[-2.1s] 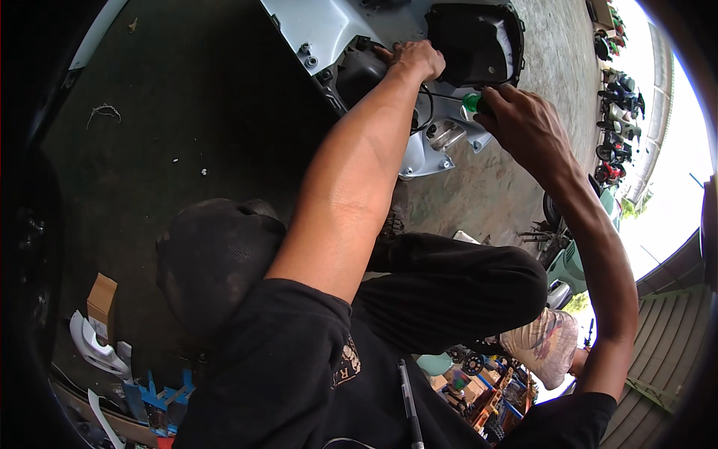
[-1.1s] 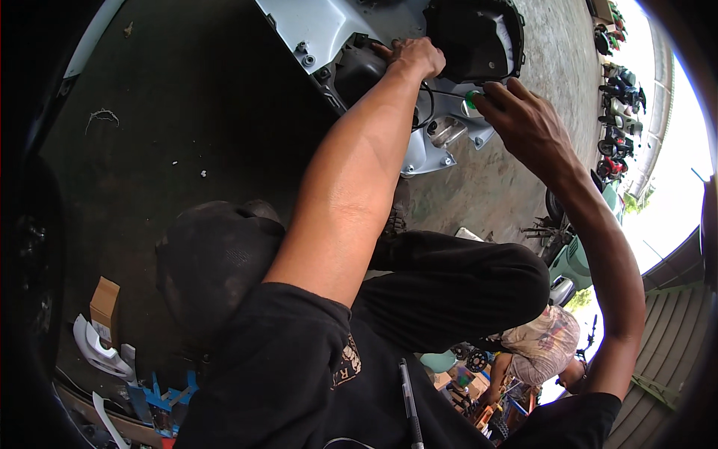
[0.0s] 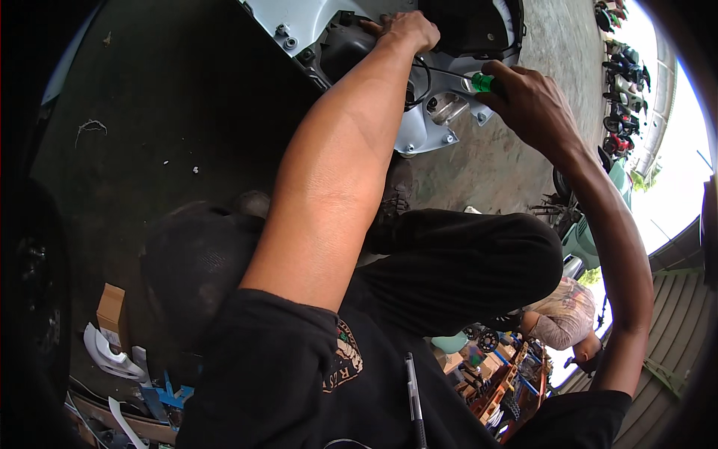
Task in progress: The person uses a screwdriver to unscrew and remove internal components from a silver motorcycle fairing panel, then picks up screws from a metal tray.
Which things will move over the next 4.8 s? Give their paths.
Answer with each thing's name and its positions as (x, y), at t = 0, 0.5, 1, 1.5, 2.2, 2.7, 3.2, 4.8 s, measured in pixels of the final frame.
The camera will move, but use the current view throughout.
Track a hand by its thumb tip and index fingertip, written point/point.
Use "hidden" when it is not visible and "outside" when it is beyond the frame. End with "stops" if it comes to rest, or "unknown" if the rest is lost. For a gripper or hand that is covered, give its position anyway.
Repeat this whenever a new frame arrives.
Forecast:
silver motorcycle fairing panel: (379, 13) (379, 13) (379, 13) (379, 13) (379, 13) (379, 13) (379, 13) (369, 24)
green-handled screwdriver: (475, 81) (463, 75) (439, 66) hidden hidden hidden hidden (451, 167)
left hand: (428, 24)/(415, 13) (403, 51)/(409, 37) (406, 67)/(399, 53) (396, 56)/(394, 44) (409, 62)/(397, 45) (406, 59)/(397, 45) (407, 59)/(400, 45) outside
right hand: (488, 86)/(493, 82) (481, 78)/(468, 69) (471, 90)/(467, 82) (463, 82)/(460, 78) (463, 88)/(462, 83) (469, 87)/(465, 77) (450, 73)/(456, 75) (479, 100)/(472, 97)

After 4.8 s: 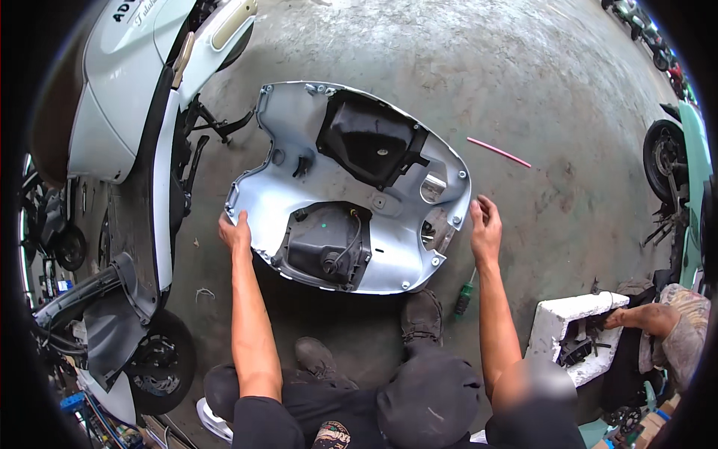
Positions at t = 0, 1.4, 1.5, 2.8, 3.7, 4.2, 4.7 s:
silver motorcycle fairing panel: (348, 193) (276, 132) (269, 142) (139, 255) (295, 228) (332, 239) (338, 245)
metal parts tray: hidden outside outside (394, 208) (442, 136) stops
left hand: (243, 210)/(224, 211) (191, 369)/(122, 236) (197, 385)/(134, 261) (89, 402)/(82, 389) (162, 279)/(170, 263) (231, 272)/(239, 265) (231, 277)/(242, 273)

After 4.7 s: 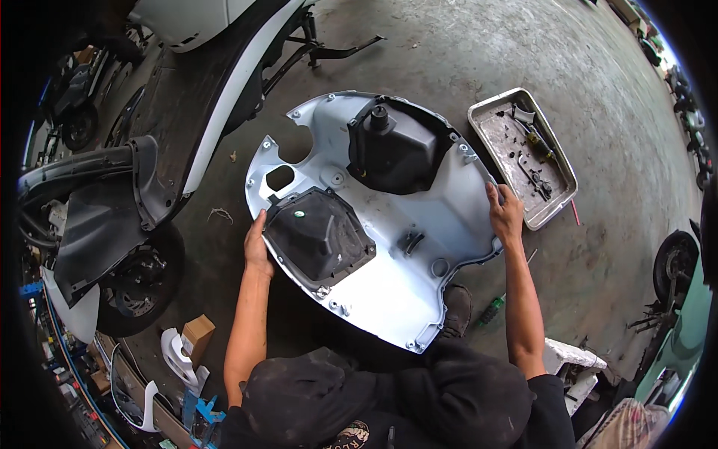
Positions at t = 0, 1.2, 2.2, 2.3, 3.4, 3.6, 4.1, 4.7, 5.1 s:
silver motorcycle fairing panel: (376, 216) (370, 225) (367, 224) (369, 224) (364, 234) (363, 234) (360, 235) (358, 237) (354, 238)
handful of small dark screws: hidden (516, 146) (516, 146) (516, 146) (510, 141) (520, 135) (512, 141) (552, 169) (540, 173)
left hand: (262, 213)/(273, 212) (284, 271)/(295, 265) (263, 277)/(274, 270) (264, 277)/(276, 269) (261, 282)/(269, 275) (261, 281)/(268, 274) (263, 281)/(264, 269) (260, 278)/(266, 273) (255, 280)/(257, 272)
right hand: (487, 184)/(492, 192) (481, 198)/(475, 198) (516, 161)/(519, 157) (517, 161)/(519, 158) (514, 144)/(508, 140) (518, 141)/(512, 136) (510, 140)/(512, 138) (550, 165)/(549, 166) (538, 175)/(538, 173)

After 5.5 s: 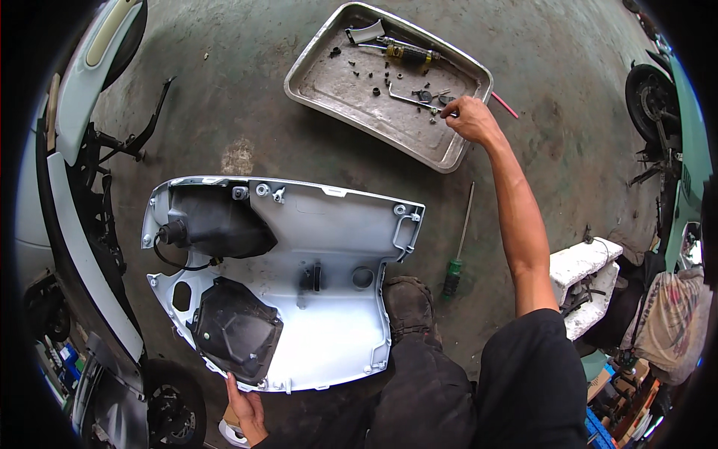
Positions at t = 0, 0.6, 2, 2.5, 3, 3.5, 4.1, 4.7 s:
handful of small dark screws: (445, 114) (434, 109) (394, 79) (416, 91) (416, 92) (428, 108) (453, 112) (440, 89)
right hand: (449, 117)/(440, 110) (436, 111)/(433, 108) (393, 78)/(396, 77) (432, 77)/(404, 73) (427, 77)/(406, 75) (429, 100)/(419, 95) (456, 107)/(446, 98) (458, 64)/(427, 69)

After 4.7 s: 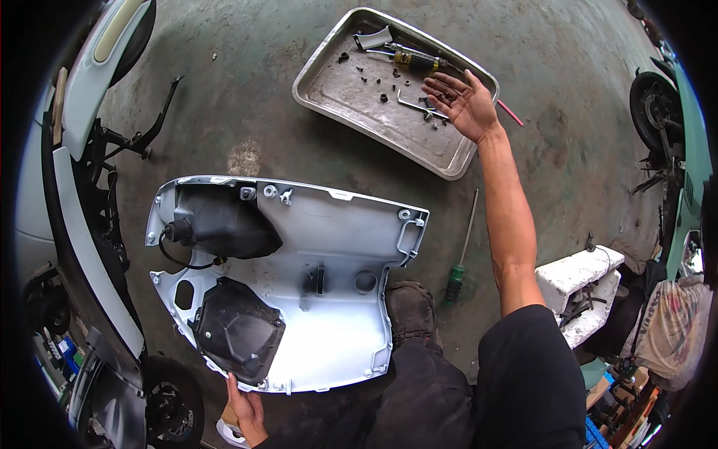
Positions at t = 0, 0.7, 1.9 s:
right hand: (465, 72)/(435, 76) (435, 69)/(443, 51) (430, 111)/(433, 104)

